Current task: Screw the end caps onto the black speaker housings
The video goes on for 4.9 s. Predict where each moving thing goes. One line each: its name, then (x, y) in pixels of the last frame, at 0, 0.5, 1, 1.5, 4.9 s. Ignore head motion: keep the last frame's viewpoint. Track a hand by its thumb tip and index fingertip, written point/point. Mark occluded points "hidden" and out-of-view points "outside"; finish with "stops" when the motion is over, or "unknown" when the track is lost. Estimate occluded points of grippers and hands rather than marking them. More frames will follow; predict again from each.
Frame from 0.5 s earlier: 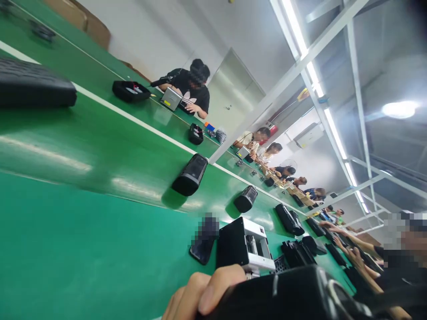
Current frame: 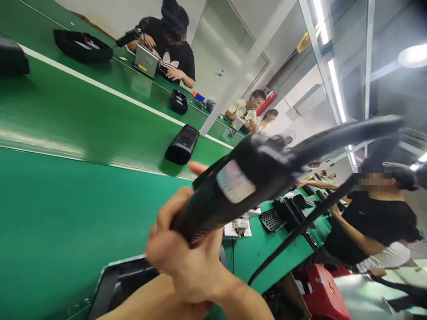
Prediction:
black electric screwdriver: (220, 194) (323, 201) (309, 220) (170, 210) hidden
black speaker housing: hidden (154, 281) (168, 282) (176, 283) hidden
right hand: (151, 217)/(174, 224) (294, 189)/(310, 192) (326, 195)/(332, 179) unknown

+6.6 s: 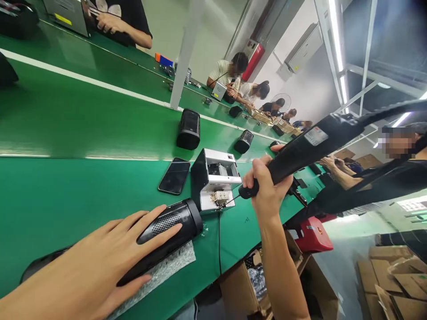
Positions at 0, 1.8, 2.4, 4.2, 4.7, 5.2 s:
black electric screwdriver: (297, 156) (273, 227) (286, 165) hidden hidden (282, 189)
black speaker housing: (120, 253) (127, 258) (126, 256) (141, 248) (142, 248) (128, 250)
left hand: (136, 257)/(178, 231) (145, 268)/(182, 232) (144, 265)/(182, 230) (161, 273)/(187, 230) (159, 272)/(185, 231) (144, 243)/(176, 226)
right hand: (252, 159)/(268, 153) (265, 217)/(282, 195) (245, 174)/(263, 162) unknown

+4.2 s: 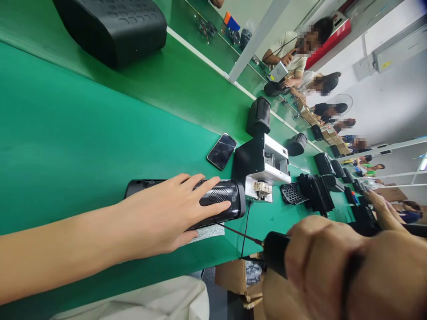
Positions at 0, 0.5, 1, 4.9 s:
left hand: (196, 230)/(227, 205) (196, 228)/(226, 205) (197, 201)/(221, 198) (201, 201)/(223, 200)

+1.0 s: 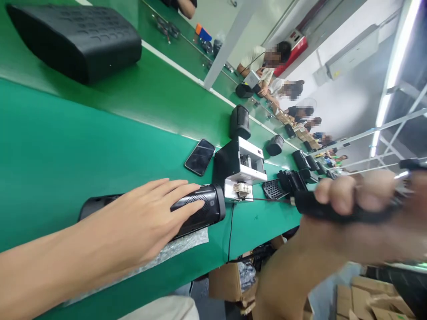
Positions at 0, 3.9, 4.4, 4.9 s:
black speaker housing: (157, 215) (170, 212) (169, 216) (164, 216)
left hand: (172, 213)/(200, 205) (178, 212)/(202, 207) (182, 216)/(199, 221) (175, 210)/(195, 211)

